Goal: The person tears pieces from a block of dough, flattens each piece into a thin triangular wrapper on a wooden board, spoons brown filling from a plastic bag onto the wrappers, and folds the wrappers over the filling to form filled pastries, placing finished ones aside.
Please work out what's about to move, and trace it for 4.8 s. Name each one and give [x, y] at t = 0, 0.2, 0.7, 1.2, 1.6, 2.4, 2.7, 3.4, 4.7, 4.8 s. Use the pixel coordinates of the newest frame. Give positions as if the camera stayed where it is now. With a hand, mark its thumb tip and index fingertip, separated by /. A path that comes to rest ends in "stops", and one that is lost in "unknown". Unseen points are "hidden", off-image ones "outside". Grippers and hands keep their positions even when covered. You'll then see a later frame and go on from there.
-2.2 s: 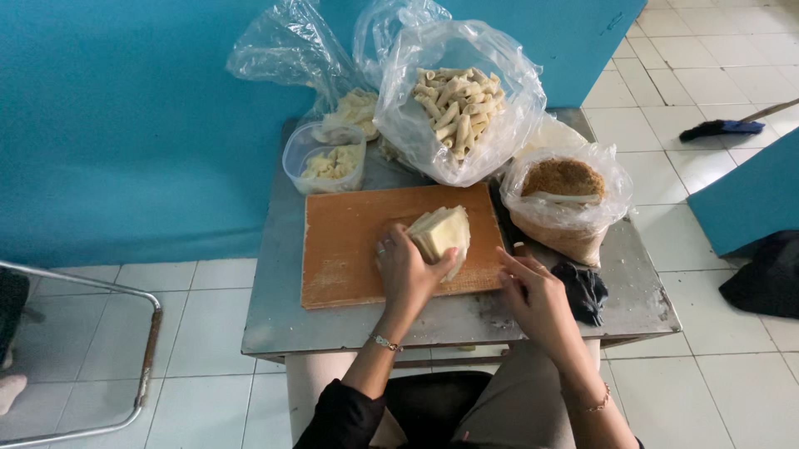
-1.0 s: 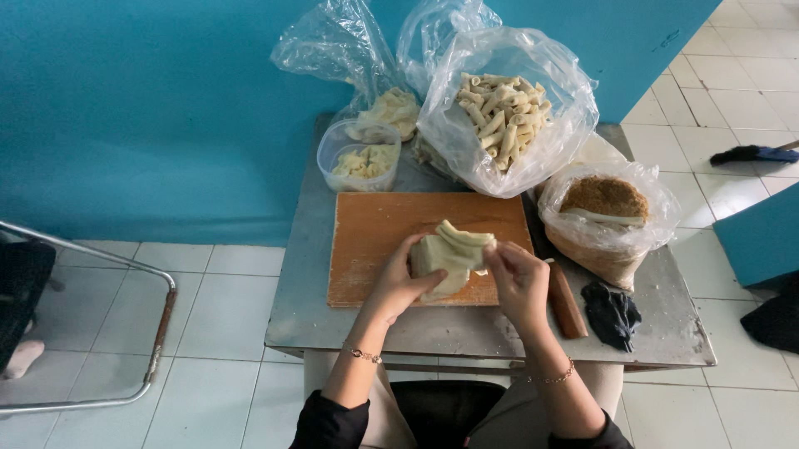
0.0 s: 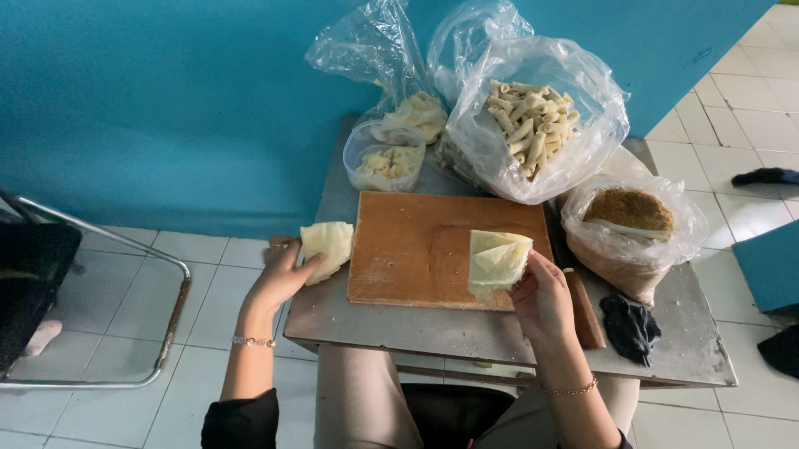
wooden cutting board: [451, 251] [451, 251] [451, 251] [466, 282] stops
stack of pastry wrappers: [497, 262] [519, 266] [527, 300] [556, 325] [454, 311] [467, 331] [465, 333] [448, 329] [428, 315] [435, 317]
left hand: [329, 253]/[317, 231] [322, 246]/[272, 218] [388, 293]/[343, 268] [410, 331]/[372, 293] [402, 303]/[462, 269] [460, 334]/[460, 289] [451, 338]/[465, 300] [457, 342]/[454, 291] [409, 311]/[431, 276] [412, 311]/[438, 278]
right hand: [533, 254]/[514, 249] [556, 261]/[541, 249] [559, 288]/[542, 285] [593, 313]/[574, 319] [473, 336]/[472, 310] [512, 299]/[500, 299] [531, 297]/[518, 294] [473, 330]/[479, 329] [534, 306]/[539, 285] [534, 307]/[540, 288]

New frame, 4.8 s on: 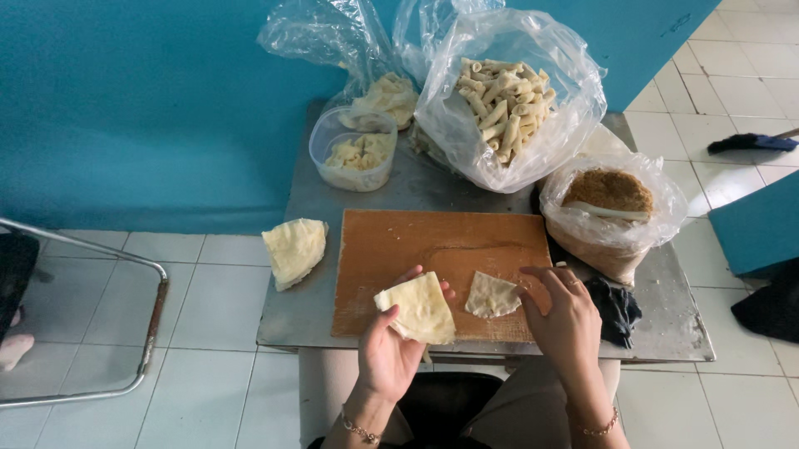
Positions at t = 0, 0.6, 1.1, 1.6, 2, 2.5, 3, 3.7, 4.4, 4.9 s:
stack of pastry wrappers: [418, 309] [445, 318] [441, 315] [448, 331] [449, 335] [449, 330] [444, 285] [436, 281] [434, 287] [424, 289]
left hand: [394, 306]/[419, 268] [407, 328]/[424, 272] [441, 352]/[444, 298] [418, 329]/[445, 317] [423, 330]/[449, 322] [422, 324]/[445, 312] [427, 306]/[448, 289] [431, 316]/[440, 275] [427, 312]/[423, 272] [413, 312]/[412, 266]
right hand: [518, 291]/[523, 272] [447, 337]/[452, 302] [461, 324]/[475, 297] [476, 334]/[472, 324] [480, 330]/[465, 311] [479, 331]/[469, 314] [442, 333]/[443, 312] [441, 320]/[441, 311] [471, 271]/[459, 272] [459, 281]/[462, 283]

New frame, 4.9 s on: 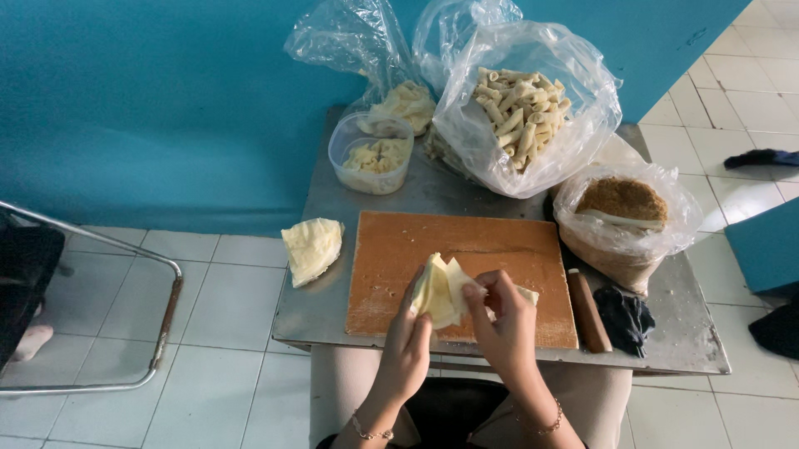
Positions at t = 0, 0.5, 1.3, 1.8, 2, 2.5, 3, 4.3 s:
stack of pastry wrappers: [434, 293] [413, 300] [350, 297] [387, 295] [406, 292] [424, 289] [427, 299] [431, 303]
thin triangular wrapper: [459, 284] [501, 292] [439, 287] stops
left hand: [423, 315]/[423, 270] [382, 322]/[388, 306] [321, 321]/[327, 299] [353, 315]/[369, 294] [372, 308]/[395, 287] [407, 307]/[419, 284] [430, 321]/[423, 275] [438, 332]/[427, 279]
right hand: [469, 286]/[472, 289] [526, 270]/[521, 268] [450, 320]/[452, 298] [428, 310]/[432, 304] [431, 327]/[436, 308] [434, 319]/[432, 307] [446, 308]/[442, 307] [448, 330]/[439, 297]

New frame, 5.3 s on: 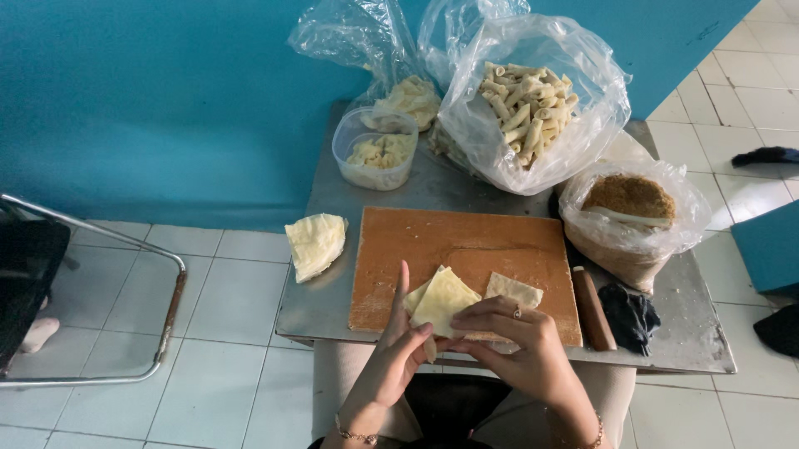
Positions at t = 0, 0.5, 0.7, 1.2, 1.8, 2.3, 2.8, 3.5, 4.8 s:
stack of pastry wrappers: [444, 303] [447, 304] [449, 308] [449, 316] [450, 316] [448, 320] [448, 322] [452, 323] [453, 329]
left hand: [429, 319]/[404, 265] [438, 318]/[417, 270] [439, 328]/[420, 273] [442, 329]/[428, 273] [444, 323]/[426, 272] [462, 353]/[429, 269] [466, 359]/[423, 273] [460, 350]/[424, 274] [440, 339]/[433, 280]
right hand: [462, 349]/[459, 324] [462, 336]/[458, 325] [465, 339]/[459, 327] [463, 345]/[463, 337] [469, 350]/[466, 338] [464, 348]/[467, 342] [464, 349]/[463, 342] [467, 323]/[475, 319] [468, 319]/[465, 309]

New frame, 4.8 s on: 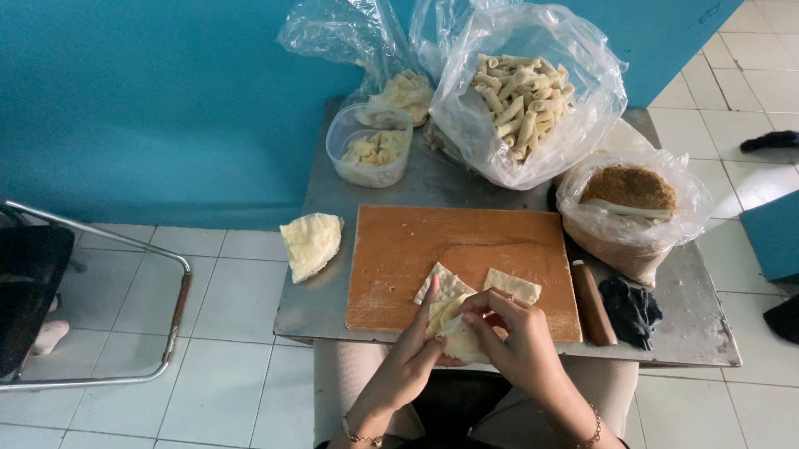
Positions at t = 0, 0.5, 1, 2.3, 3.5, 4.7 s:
stack of pastry wrappers: [453, 326] [454, 321] [454, 326] [433, 312] [435, 318] [438, 327]
left hand: [441, 336]/[432, 277] [434, 331]/[434, 279] [437, 327]/[434, 276] [436, 334]/[403, 278] [426, 321]/[421, 291] [429, 325]/[421, 312]
right hand: [468, 315]/[465, 306] [447, 344]/[449, 318] [471, 320]/[466, 306] [440, 327]/[455, 316] [465, 310]/[456, 304] [469, 309]/[470, 308]

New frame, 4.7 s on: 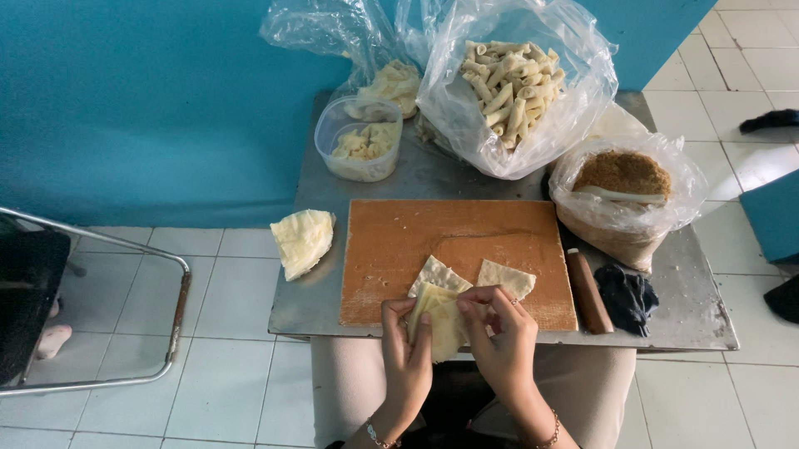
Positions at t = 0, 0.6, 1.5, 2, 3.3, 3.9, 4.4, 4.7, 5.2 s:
stack of pastry wrappers: [436, 319] [435, 326] [403, 297] [356, 284] [412, 292] [444, 297] [444, 296] stops
thin triangular wrapper: [506, 281] [506, 281] [506, 281] [506, 281] [506, 281] [521, 291] stops
thin triangular wrapper: hidden hidden [456, 298] [518, 249] [506, 234] stops
left hand: [427, 317]/[419, 304] [430, 318]/[415, 312] [393, 283]/[381, 282] [338, 271]/[329, 272] [394, 284]/[386, 273] [419, 314]/[418, 281] [432, 307]/[423, 282] stops
right hand: [466, 300]/[467, 299] [465, 310]/[464, 310] [479, 289]/[475, 287] [511, 228]/[520, 211] [527, 249]/[542, 238] [556, 294]/[572, 286] [448, 338]/[456, 313] [454, 329]/[451, 316] [450, 324]/[451, 314]

